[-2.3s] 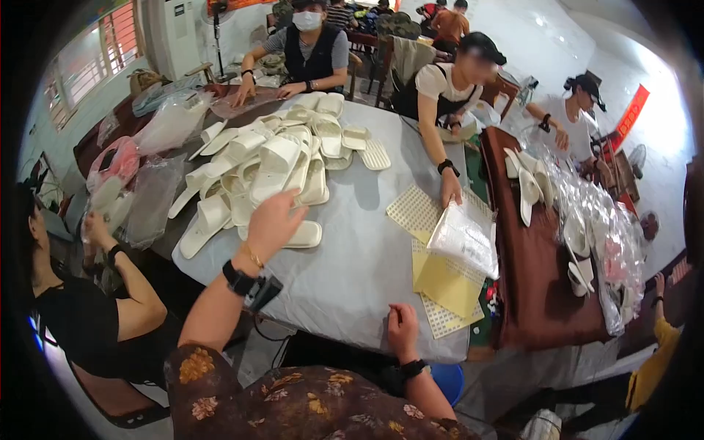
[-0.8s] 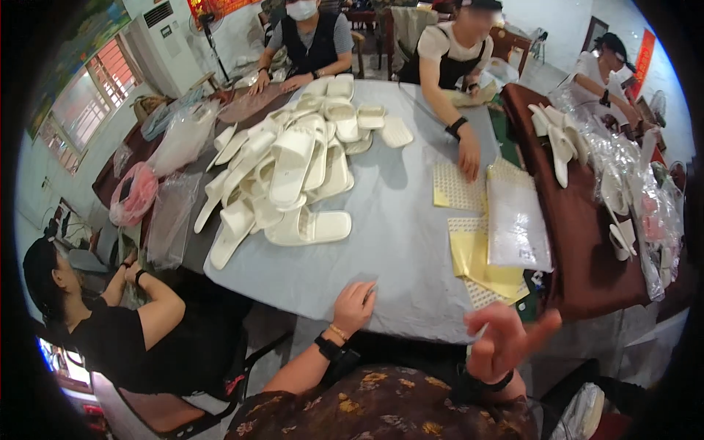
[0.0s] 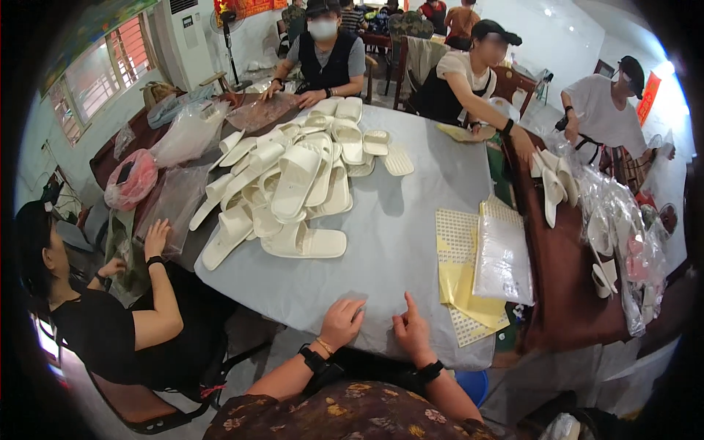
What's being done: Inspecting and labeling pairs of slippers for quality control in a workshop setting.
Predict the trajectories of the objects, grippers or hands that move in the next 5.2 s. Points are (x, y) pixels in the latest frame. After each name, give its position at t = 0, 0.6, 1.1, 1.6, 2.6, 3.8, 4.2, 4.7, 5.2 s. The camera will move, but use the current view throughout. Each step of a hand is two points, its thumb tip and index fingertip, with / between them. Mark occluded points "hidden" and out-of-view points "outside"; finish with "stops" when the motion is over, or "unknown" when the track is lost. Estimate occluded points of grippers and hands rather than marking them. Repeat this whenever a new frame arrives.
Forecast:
white slide slipper: (603, 271) (603, 271) (603, 271) (603, 271) (603, 271) (603, 271) (603, 271) (602, 265) (599, 247)
white slide slipper: (603, 287) (603, 287) (603, 287) (603, 287) (603, 287) (603, 287) (603, 287) (603, 287) (581, 277)
left hand: (362, 313)/(363, 302) (363, 309)/(363, 300) (362, 311)/(364, 302) (359, 310)/(360, 300) (359, 316)/(362, 305) (351, 310)/(354, 300) (347, 310)/(351, 301) (354, 310)/(357, 301) (363, 312)/(364, 301)
right hand: (395, 318)/(409, 293) (396, 314)/(409, 291) (397, 316)/(408, 294) (396, 317)/(405, 295) (411, 290)/(415, 270) (452, 301)/(446, 291) (586, 291)/(596, 284) (599, 283)/(602, 278) (623, 249)/(621, 249)

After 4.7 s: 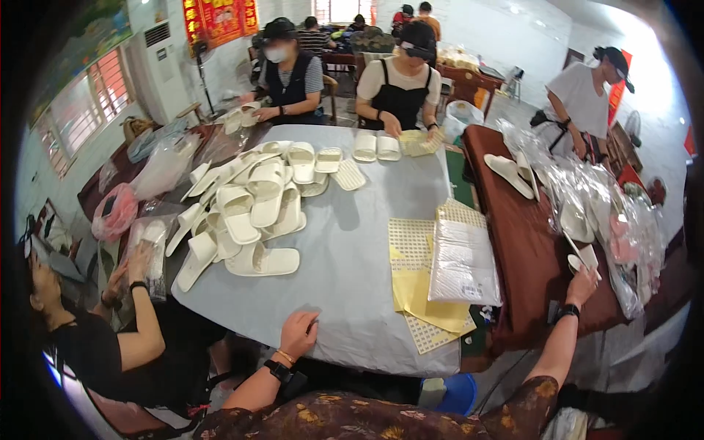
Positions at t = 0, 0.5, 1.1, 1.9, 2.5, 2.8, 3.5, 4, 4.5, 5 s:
white slide slipper: (582, 254) (568, 236) (347, 297) (370, 313) (348, 310) (352, 308) (330, 295) (343, 300) (344, 301) (336, 300)
white slide slipper: (579, 265) (549, 271) (297, 300) (337, 298) (312, 302) (313, 303) (319, 300) (316, 304) (316, 308) (333, 344)
left hand: (314, 324)/(316, 315) (322, 326)/(322, 315) (321, 330)/(335, 298) (328, 326)/(318, 302) (308, 315)/(306, 299) (306, 319)/(298, 300) (322, 317)/(327, 310) (321, 312)/(324, 297) (315, 307)/(336, 311) (332, 317)/(342, 315)
right hand: (581, 273)/(584, 267) (597, 234)/(596, 234) (413, 255)/(400, 253) (390, 308)/(399, 293) (364, 319)/(378, 297) (370, 305)/(381, 297) (347, 315)/(356, 284) (370, 319)/(366, 293) (362, 322)/(363, 295) (357, 317)/(365, 293)

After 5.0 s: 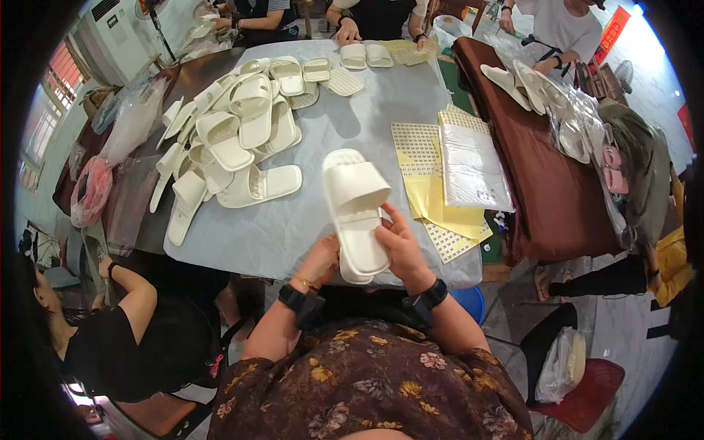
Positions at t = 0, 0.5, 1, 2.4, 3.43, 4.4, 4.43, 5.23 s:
white slide slipper: (356, 211) (363, 220) (372, 223) (379, 214) (378, 208) stops
white slide slipper: (352, 264) (332, 228) (328, 228) (335, 213) (334, 208) (331, 201) stops
left hand: (346, 234)/(355, 231) (326, 234)/(326, 227) (315, 230)/(305, 222) (345, 216)/(328, 193) (359, 230)/(357, 210) (369, 235)/(361, 214) stops
right hand: (377, 229)/(379, 202) (371, 229)/(380, 212) (391, 217)/(396, 212) (394, 215)/(400, 202) (391, 223)/(399, 212) (380, 220)/(383, 220) (379, 221)/(383, 220) (430, 211)/(431, 207)

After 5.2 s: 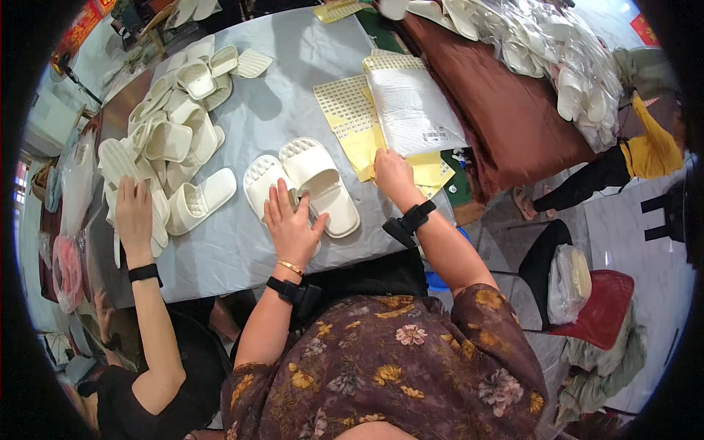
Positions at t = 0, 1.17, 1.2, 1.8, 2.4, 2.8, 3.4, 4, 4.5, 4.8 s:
small label sticker: hidden hidden hidden hidden hidden (351, 139) (332, 192) (335, 187) (330, 194) hidden
right hand: (381, 167)/(381, 162) (354, 135)/(351, 132) (354, 135)/(352, 133) (354, 135)/(352, 133) (355, 137)/(351, 134) (351, 145)/(352, 139) (336, 193)/(335, 191) (337, 182)/(342, 180) (344, 209)/(357, 186) (331, 220)/(337, 193)

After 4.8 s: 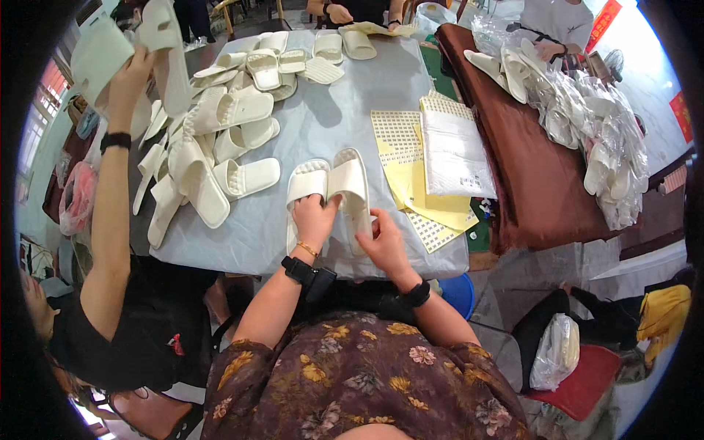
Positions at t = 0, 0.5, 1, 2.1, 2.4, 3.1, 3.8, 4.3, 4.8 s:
white slide slipper: (351, 198) (331, 194) (323, 197) (328, 216) (321, 218) (303, 195) (202, 185) stops
white slide slipper: (308, 198) (267, 192) (285, 200) (293, 191) (294, 191) (277, 168) hidden hidden hidden
left hand: (335, 201)/(322, 206) (276, 199)/(292, 186) (279, 212)/(292, 197) (313, 212)/(294, 198) (310, 214)/(306, 198) (285, 185)/(278, 183) (288, 208)/(278, 190) (315, 239)/(308, 222) (310, 249)/(303, 231)
right hand: (358, 235)/(371, 212) (364, 237)/(365, 221) (367, 238)/(364, 227) (343, 241)/(352, 217) (341, 246)/(346, 223) (368, 244)/(366, 228) (389, 231)/(389, 218) (513, 208)/(510, 202) (525, 105)/(536, 102)

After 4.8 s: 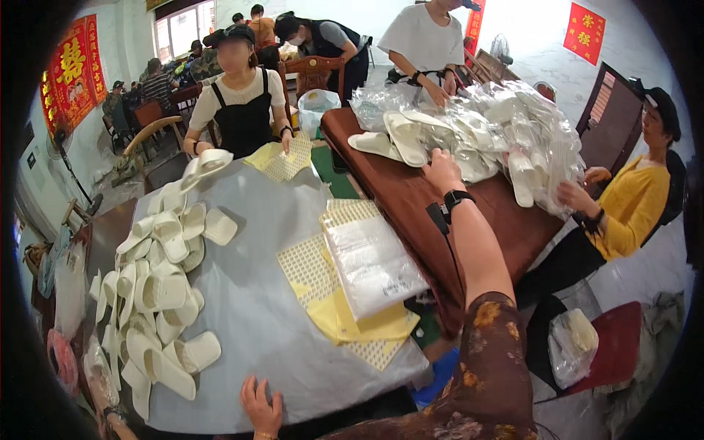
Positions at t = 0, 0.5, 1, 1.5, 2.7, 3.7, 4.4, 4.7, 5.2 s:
white slide slipper: (405, 137) (409, 128) (460, 80) (274, 364) (295, 348) (287, 352) stops
white slide slipper: hidden (397, 131) (394, 109) (286, 373) (254, 373) (247, 361) stops
small label sticker: hidden hidden hidden hidden (305, 361) (305, 361) (305, 361) (305, 358) (313, 302)
left hand: (276, 396)/(263, 383) (277, 402)/(263, 389) (270, 393)/(255, 378) (242, 365)/(258, 350) (251, 392)/(242, 375) (308, 387)/(296, 365) stops
right hand: (422, 168)/(433, 157) (417, 149)/(421, 152) (492, 114)/(486, 114) (325, 379)/(321, 359) (316, 329)/(314, 319) (318, 383)/(314, 361) (315, 373)/(312, 361) (307, 358)/(309, 356) (313, 300)/(316, 301)

